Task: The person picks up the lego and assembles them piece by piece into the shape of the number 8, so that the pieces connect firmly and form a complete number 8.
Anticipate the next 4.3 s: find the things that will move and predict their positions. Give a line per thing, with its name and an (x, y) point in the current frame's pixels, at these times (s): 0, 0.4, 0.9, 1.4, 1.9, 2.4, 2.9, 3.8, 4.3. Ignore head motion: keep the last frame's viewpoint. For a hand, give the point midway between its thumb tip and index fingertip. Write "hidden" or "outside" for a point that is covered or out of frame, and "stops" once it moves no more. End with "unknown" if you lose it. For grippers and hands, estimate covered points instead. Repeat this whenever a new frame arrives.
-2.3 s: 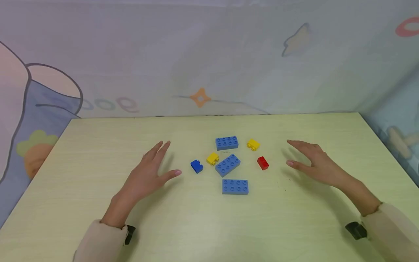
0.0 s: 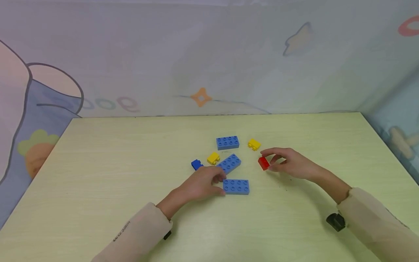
small red brick: (264, 163) (264, 164) (265, 165) (263, 167) (254, 174) (247, 182) (247, 184) (247, 184) hidden
right hand: (260, 160) (260, 161) (260, 163) (259, 165) (250, 173) (244, 180) stops

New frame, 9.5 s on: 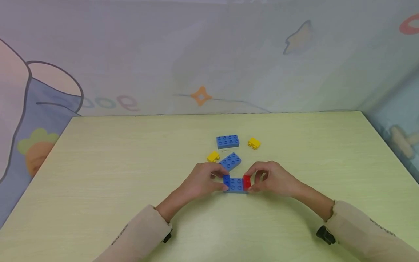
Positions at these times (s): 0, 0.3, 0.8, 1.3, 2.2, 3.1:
right hand: (243, 181) (243, 181) (243, 181) (244, 179) (237, 160) unknown

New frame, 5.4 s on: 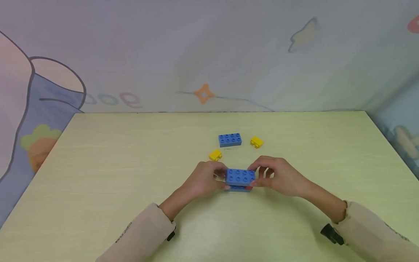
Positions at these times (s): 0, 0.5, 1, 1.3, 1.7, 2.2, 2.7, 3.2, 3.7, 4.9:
right hand: (246, 176) (247, 176) (247, 176) (246, 176) (246, 177) (246, 176) (246, 176) (246, 176) (249, 166) unknown

